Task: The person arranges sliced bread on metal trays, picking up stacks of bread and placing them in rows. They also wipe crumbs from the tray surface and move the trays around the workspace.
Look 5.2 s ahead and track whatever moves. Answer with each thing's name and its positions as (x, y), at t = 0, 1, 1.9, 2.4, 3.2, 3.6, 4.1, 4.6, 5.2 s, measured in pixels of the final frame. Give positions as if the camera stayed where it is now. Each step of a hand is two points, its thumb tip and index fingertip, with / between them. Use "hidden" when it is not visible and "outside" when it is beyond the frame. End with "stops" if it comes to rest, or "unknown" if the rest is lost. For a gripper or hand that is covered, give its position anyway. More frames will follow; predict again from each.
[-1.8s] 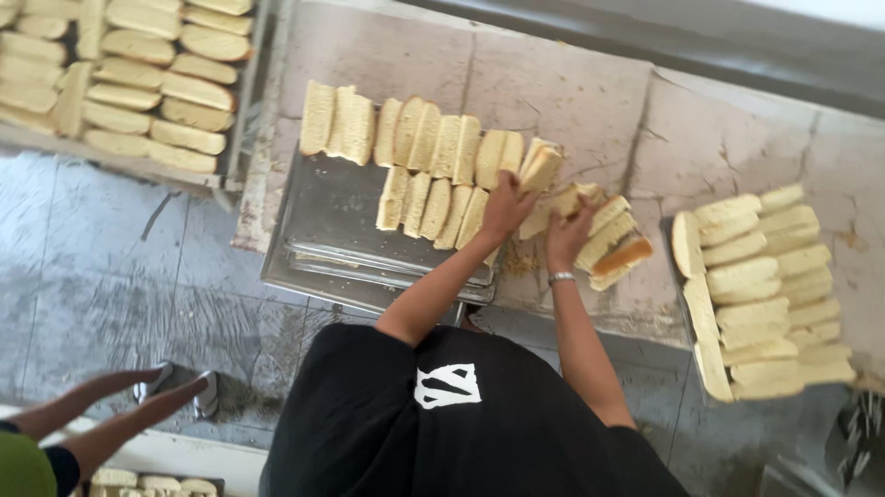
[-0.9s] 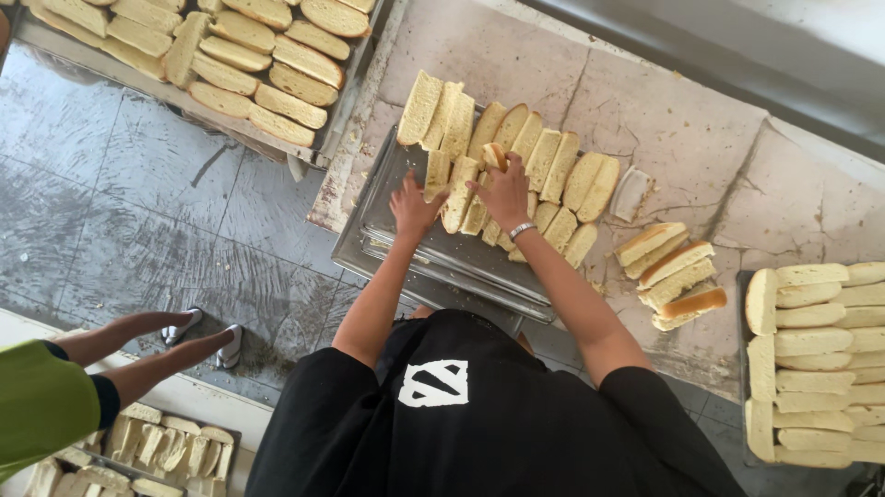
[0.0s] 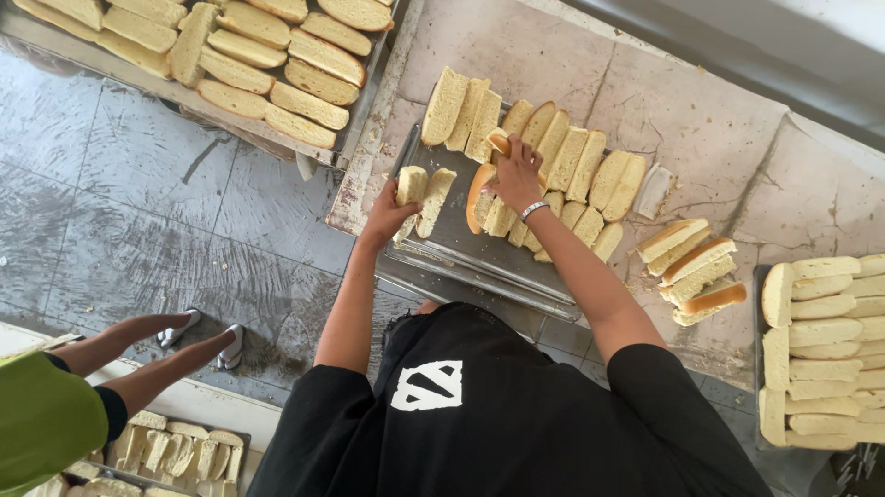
pale bread slice: (409, 197) (471, 164) (447, 183) (421, 175) (429, 180) stops
pale bread slice: (436, 202) (465, 190) stops
split bread roll: (501, 142) (546, 166) (478, 204) (466, 184) (473, 190) stops
long bread slice: (671, 237) (671, 237) (671, 237) (671, 237) (671, 237) (675, 222) (624, 264) (559, 288) (522, 261)
long bread slice: (678, 250) (678, 250) (678, 250) (678, 250) (678, 250) (674, 243) (615, 282) (640, 290) (556, 282)
left hand: (421, 206)/(411, 185) (476, 188)/(458, 173) (448, 186)/(439, 173) (414, 177)/(406, 177) (665, 241)/(679, 213) (654, 220)/(649, 203) (610, 279)/(597, 260) (551, 279)/(540, 269) (512, 263)/(496, 249)
right hand: (482, 193)/(501, 167) (522, 195)/(541, 186) (484, 206)/(489, 200) (440, 220)/(443, 195) (705, 295)/(726, 310) (701, 285)/(732, 296) (620, 277)/(619, 249) (640, 287)/(642, 273) (545, 289)/(558, 269)

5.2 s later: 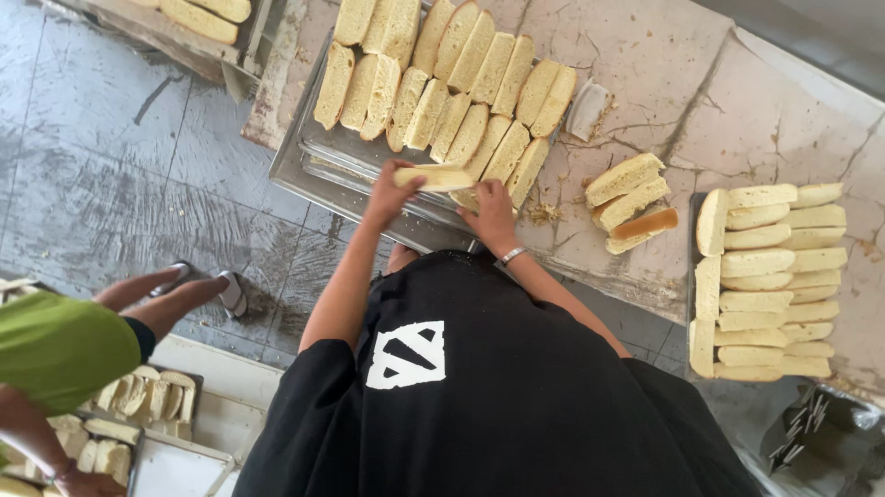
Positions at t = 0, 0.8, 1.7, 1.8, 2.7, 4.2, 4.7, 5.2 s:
long bread slice: (434, 178) (430, 170) (421, 165) stops
long bread slice: (467, 199) (493, 200) stops
pale bread slice: (639, 239) (654, 213) (505, 161) (500, 174) (343, 145) (368, 136) stops
brown-crusted bread slice: (644, 224) (662, 217) (539, 175) (537, 188) (664, 209) stops
left hand: (425, 180)/(412, 168) (438, 175)/(423, 158) (520, 161)/(510, 124) (513, 170)/(509, 145) (333, 134)/(304, 140) (318, 77)/(316, 74) (314, 64)/(318, 71) (320, 66)/(320, 75)
right hand: (461, 210)/(474, 189) (637, 213)/(682, 222) (560, 181)/(560, 157) (546, 176)/(547, 156) (567, 190)/(571, 184) (529, 204)/(525, 197) (523, 198)/(521, 195) (525, 192)/(522, 201)

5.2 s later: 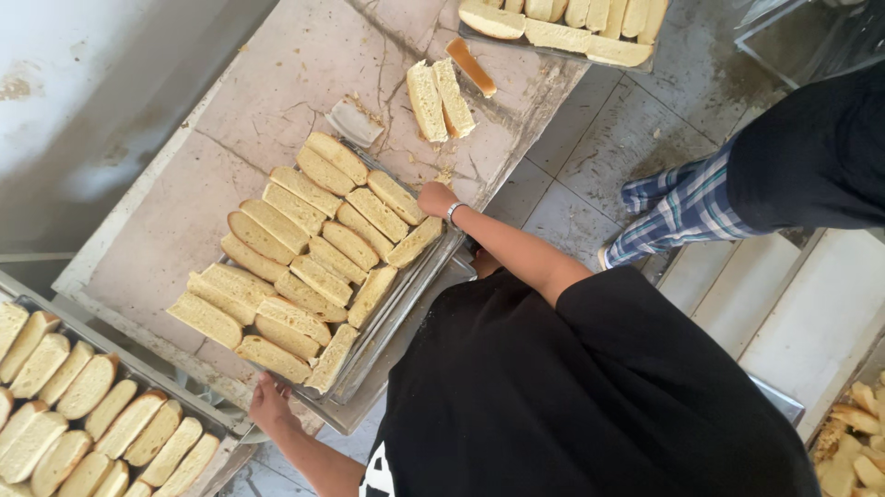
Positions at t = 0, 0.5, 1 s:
left hand: (260, 370)/(269, 369) (254, 366)/(264, 369) (249, 386)/(254, 370)
right hand: (421, 200)/(430, 203) (415, 214)/(422, 213) (430, 238)/(427, 233)

